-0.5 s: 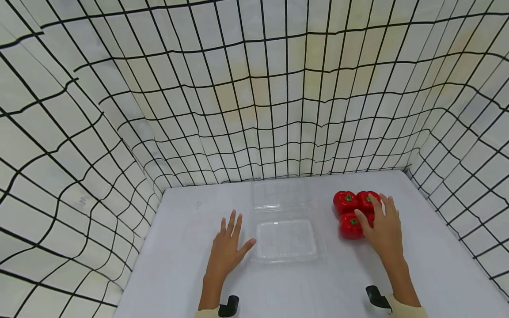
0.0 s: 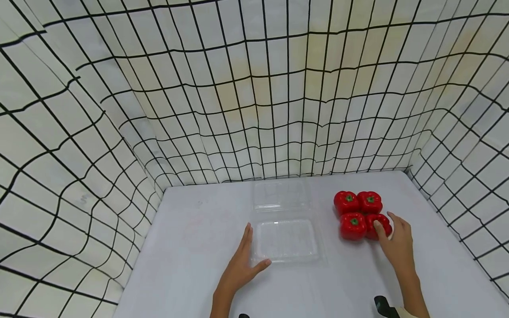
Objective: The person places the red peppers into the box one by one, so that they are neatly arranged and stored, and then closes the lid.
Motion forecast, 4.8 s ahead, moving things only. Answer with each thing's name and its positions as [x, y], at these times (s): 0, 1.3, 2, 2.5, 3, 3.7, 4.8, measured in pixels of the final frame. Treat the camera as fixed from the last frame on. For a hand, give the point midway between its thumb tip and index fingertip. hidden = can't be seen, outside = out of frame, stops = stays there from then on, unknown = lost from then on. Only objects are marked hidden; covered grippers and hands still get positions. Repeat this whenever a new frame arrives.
red bell pepper: [379, 226] [378, 226] [380, 226] [389, 225] [395, 217] [353, 205] [298, 213]
right hand: [372, 217] [367, 224] [370, 225] [380, 223] [385, 213] [341, 201] [289, 211]

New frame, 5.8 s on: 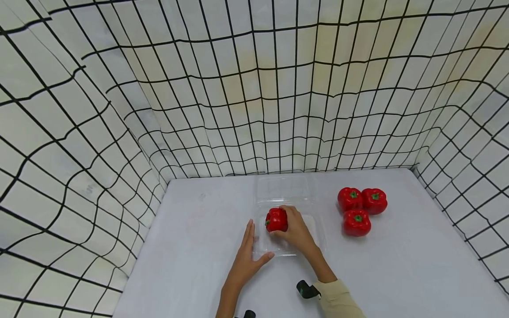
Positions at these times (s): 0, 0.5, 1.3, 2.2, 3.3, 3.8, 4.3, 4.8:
right hand: [266, 219] [260, 219] [264, 217] [265, 216] [296, 200] [340, 202] [348, 216] [344, 219]

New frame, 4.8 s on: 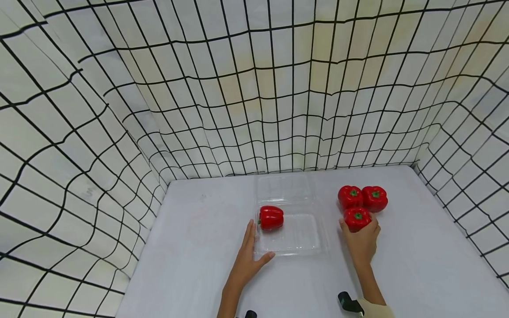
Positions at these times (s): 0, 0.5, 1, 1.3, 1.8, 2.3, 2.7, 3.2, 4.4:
red bell pepper: [357, 220] [360, 219] [362, 218] [359, 214] [347, 209] [333, 206] [322, 204] [306, 208] [301, 216]
right hand: [344, 218] [347, 217] [350, 216] [347, 215] [335, 210] [323, 203] [314, 203] [297, 207] [290, 215]

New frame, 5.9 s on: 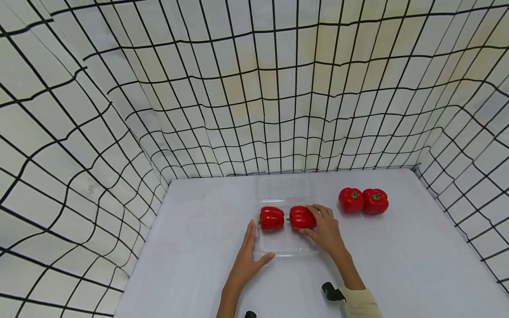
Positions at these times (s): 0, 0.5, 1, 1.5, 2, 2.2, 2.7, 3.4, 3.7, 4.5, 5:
red bell pepper: [375, 201] [375, 201] [375, 201] [375, 201] [375, 201] [375, 201] [376, 201] [379, 201] [384, 202] [387, 203] [379, 205]
right hand: [293, 218] [294, 218] [296, 216] [323, 202] [364, 197] [371, 198] [370, 200] [372, 201] [376, 202] [378, 202] [375, 199]

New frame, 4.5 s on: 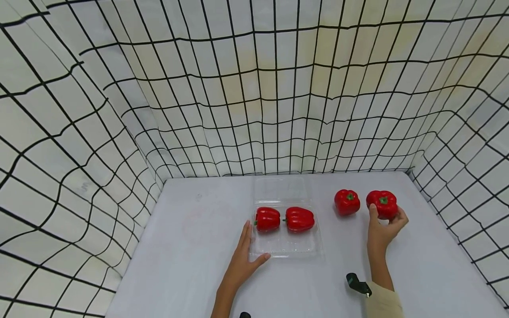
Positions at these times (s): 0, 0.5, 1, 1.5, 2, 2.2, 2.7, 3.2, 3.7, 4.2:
red bell pepper: [383, 205] [375, 206] [359, 202] [326, 206] [301, 218] [294, 222] [283, 235] [277, 239] [275, 239] [274, 240]
right hand: [374, 203] [370, 201] [353, 198] [321, 207] [295, 218] [287, 223] [272, 234] [267, 236] stops

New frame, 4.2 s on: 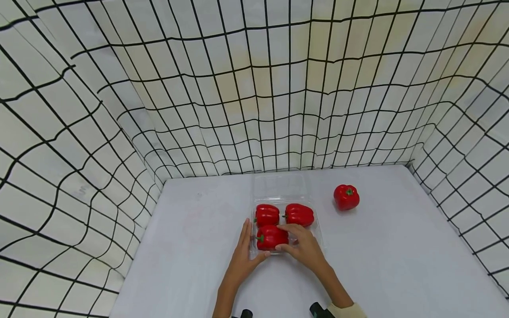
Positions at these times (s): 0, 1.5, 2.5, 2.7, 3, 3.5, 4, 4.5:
right hand: [267, 236] [263, 235] [267, 229] [274, 226] [288, 216] [321, 203] [340, 199] [337, 197]

